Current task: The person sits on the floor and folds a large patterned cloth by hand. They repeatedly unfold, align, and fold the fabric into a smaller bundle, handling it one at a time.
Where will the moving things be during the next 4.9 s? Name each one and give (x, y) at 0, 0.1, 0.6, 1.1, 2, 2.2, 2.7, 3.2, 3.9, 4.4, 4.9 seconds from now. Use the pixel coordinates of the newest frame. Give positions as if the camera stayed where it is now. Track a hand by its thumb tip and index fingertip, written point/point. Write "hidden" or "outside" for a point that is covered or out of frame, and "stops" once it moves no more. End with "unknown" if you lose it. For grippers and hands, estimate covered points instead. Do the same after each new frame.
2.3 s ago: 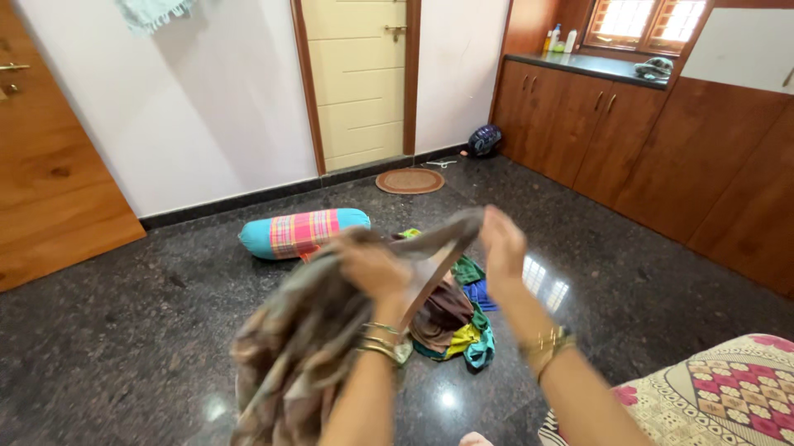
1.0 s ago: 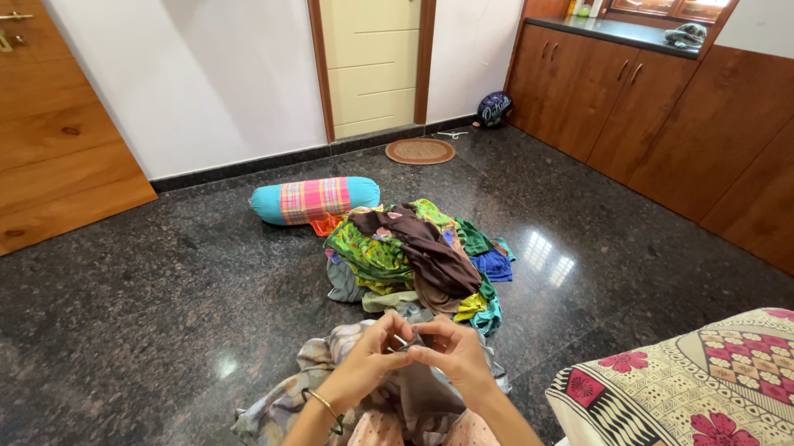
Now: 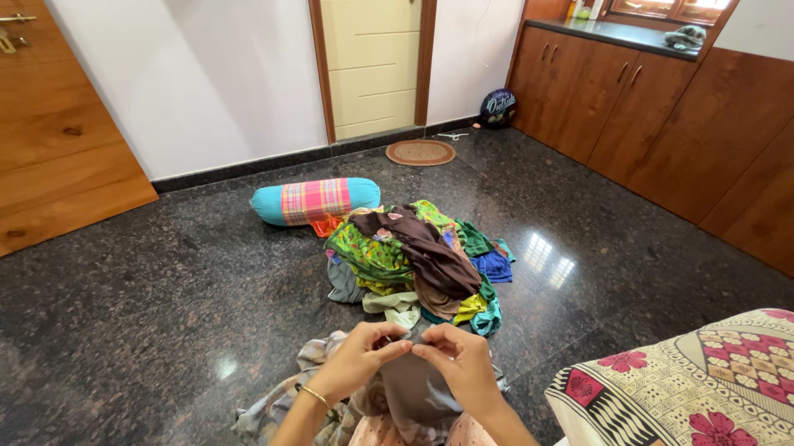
grey patterned sheer cloth: (403, 390) (400, 389) (346, 335) (386, 343) (334, 408) (334, 403) (344, 423) (346, 419) (322, 414) (312, 413) (300, 411)
left hand: (406, 349)/(407, 343) (410, 340)/(410, 336) (293, 216)/(301, 209) (205, 279)/(201, 274) (261, 340)/(261, 334) (269, 345)/(267, 342) (299, 381)/(308, 366) (294, 375)/(296, 361) (239, 354)/(244, 344) (161, 354)/(168, 350) (98, 381)/(100, 373)
right hand: (416, 351)/(421, 344) (416, 345)/(424, 335) (425, 389)/(435, 371) (540, 320)/(533, 302) (402, 437)/(400, 417) (394, 442)/(388, 426) (374, 411)/(370, 391) (401, 394)/(394, 394) (392, 424)/(393, 416) (443, 379)/(444, 375) (437, 364)/(437, 366)

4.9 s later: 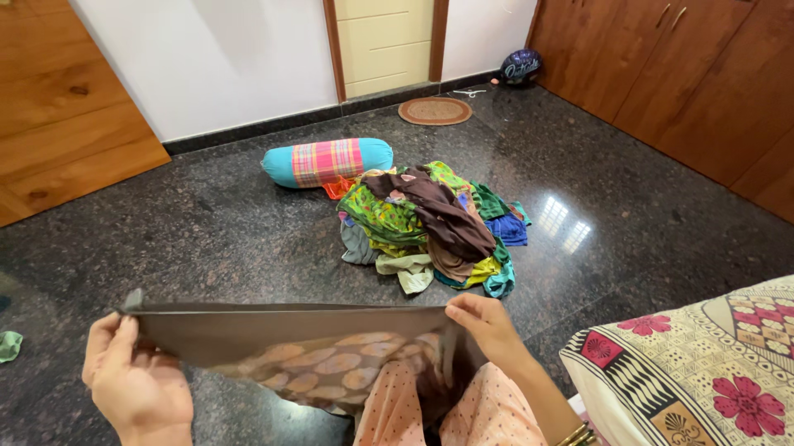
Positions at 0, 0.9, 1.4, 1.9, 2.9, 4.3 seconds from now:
grey patterned sheer cloth: (316, 353) (361, 350) (339, 332) (352, 335) (315, 378) (319, 384)
left hand: (125, 322)/(126, 314) (325, 298)/(335, 297) (139, 305)/(155, 301) (156, 329)/(176, 312) (128, 347)/(161, 339) (172, 330)/(180, 325)
right hand: (448, 313)/(447, 314) (408, 385)/(412, 363) (538, 251)/(522, 247) (550, 393)/(538, 377) (464, 412)/(450, 402) (499, 347)/(495, 351)

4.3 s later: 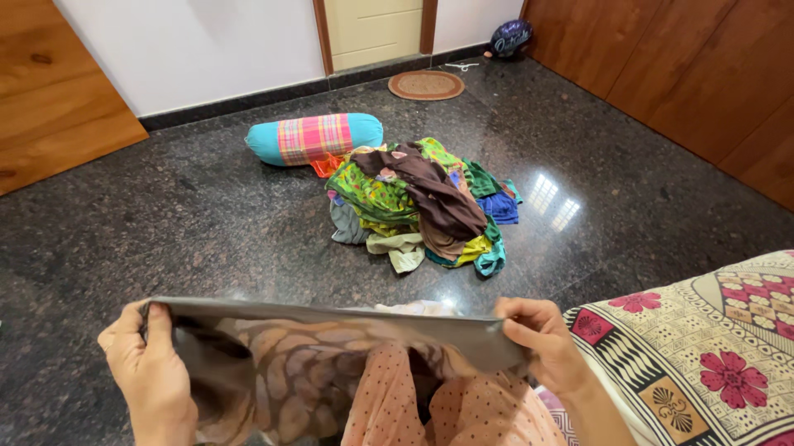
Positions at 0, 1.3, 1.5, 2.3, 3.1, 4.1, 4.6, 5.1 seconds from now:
grey patterned sheer cloth: (310, 359) (318, 347) (327, 348) (298, 327) (344, 320) (332, 345) (334, 341) (321, 344)
left hand: (155, 306)/(163, 301) (290, 291)/(288, 303) (313, 290)/(292, 308) (144, 238)/(169, 266) (143, 297)/(178, 310) (173, 293)/(199, 314) (177, 291)/(192, 334) (168, 290)/(183, 331)
right hand: (492, 322)/(488, 326) (348, 342)/(354, 307) (357, 306)/(356, 294) (426, 312)/(420, 315) (547, 393)/(527, 376) (422, 400)/(420, 391) (434, 377)/(435, 367) (468, 355)/(470, 349)

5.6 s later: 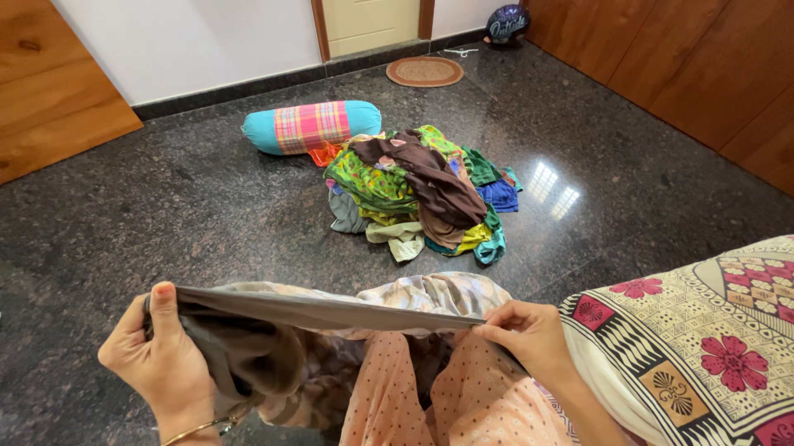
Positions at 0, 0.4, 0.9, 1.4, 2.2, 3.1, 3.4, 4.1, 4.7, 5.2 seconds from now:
grey patterned sheer cloth: (316, 332) (312, 330) (323, 317) (391, 326) (273, 315) (331, 341) (315, 354) (306, 346) (299, 331) (299, 321)
left hand: (166, 280)/(185, 312) (167, 282)/(184, 315) (204, 278)/(215, 292) (404, 335)/(414, 309) (21, 298)/(54, 287) (129, 302)/(155, 311) (107, 310)/(136, 320) (114, 308)/(142, 321) (130, 302)/(154, 310) (141, 288)/(157, 287)
right hand: (483, 329)/(487, 327) (493, 308)/(493, 304) (424, 295)/(425, 298) (399, 313)/(399, 318) (442, 338)/(447, 337) (559, 414)/(545, 395) (467, 406)/(456, 380) (435, 368)/(433, 362) (482, 318)/(486, 313) (525, 339)/(520, 350)

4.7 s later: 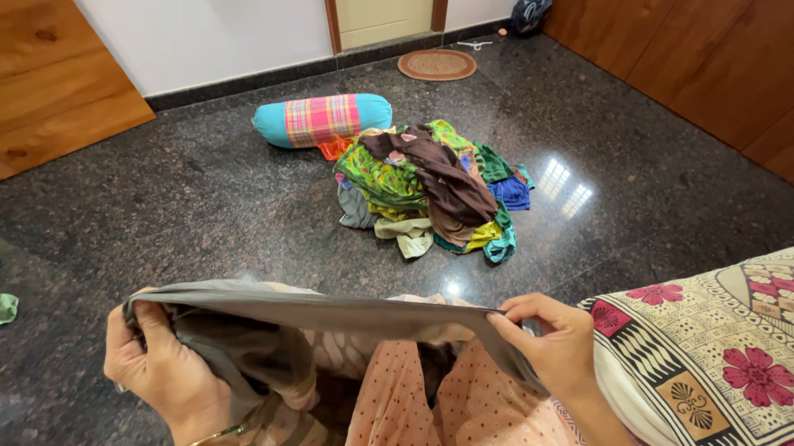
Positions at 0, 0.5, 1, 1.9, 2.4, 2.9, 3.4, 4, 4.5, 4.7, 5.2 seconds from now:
grey patterned sheer cloth: (310, 328) (311, 319) (373, 317) (298, 308) (372, 261) (378, 302) (350, 333) (346, 329) (338, 328) (337, 325) (324, 321)
left hand: (144, 296)/(168, 304) (155, 282)/(171, 280) (366, 287)/(365, 303) (120, 272)/(135, 263) (160, 241)/(169, 231) (208, 268)/(224, 261) (186, 280)/(203, 275) (187, 276)/(204, 272) (178, 282)/(194, 277) (178, 283)/(194, 278) (173, 285)/(185, 279)
right hand: (496, 320)/(501, 316) (543, 346)/(537, 357) (430, 292)/(433, 290) (455, 368)/(452, 350) (657, 128)/(645, 127) (583, 383)/(574, 362) (439, 394)/(442, 369) (439, 372)/(437, 358) (459, 361)/(463, 351) (465, 360)/(468, 351) (483, 344)/(487, 333)

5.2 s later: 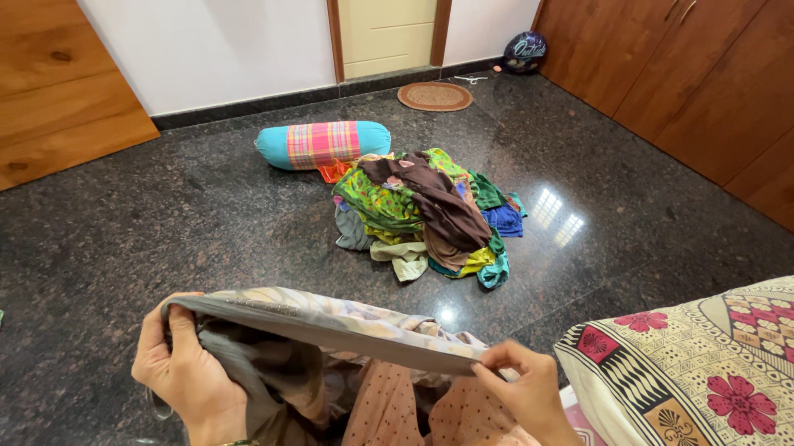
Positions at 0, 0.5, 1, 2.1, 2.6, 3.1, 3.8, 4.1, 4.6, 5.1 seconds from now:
grey patterned sheer cloth: (323, 341) (331, 342) (360, 354) (366, 285) (367, 314) (349, 322) (341, 328) (326, 329) (323, 332) (320, 336)
left hand: (178, 300)/(190, 295) (173, 306)/(190, 306) (381, 347)/(383, 300) (150, 275)/(153, 269) (242, 276)/(246, 270) (215, 285)/(220, 280) (212, 286)/(213, 280) (199, 287)/(202, 281) (184, 288)/(186, 285) (171, 295)/(172, 290)
right hand: (478, 369)/(482, 358) (521, 312)/(508, 316) (389, 326)/(389, 321) (633, 197)/(619, 186) (548, 411)/(552, 406) (426, 377)/(428, 354) (433, 366)/(433, 352) (476, 364)/(473, 351) (485, 350)/(488, 346) (488, 345)/(489, 323)

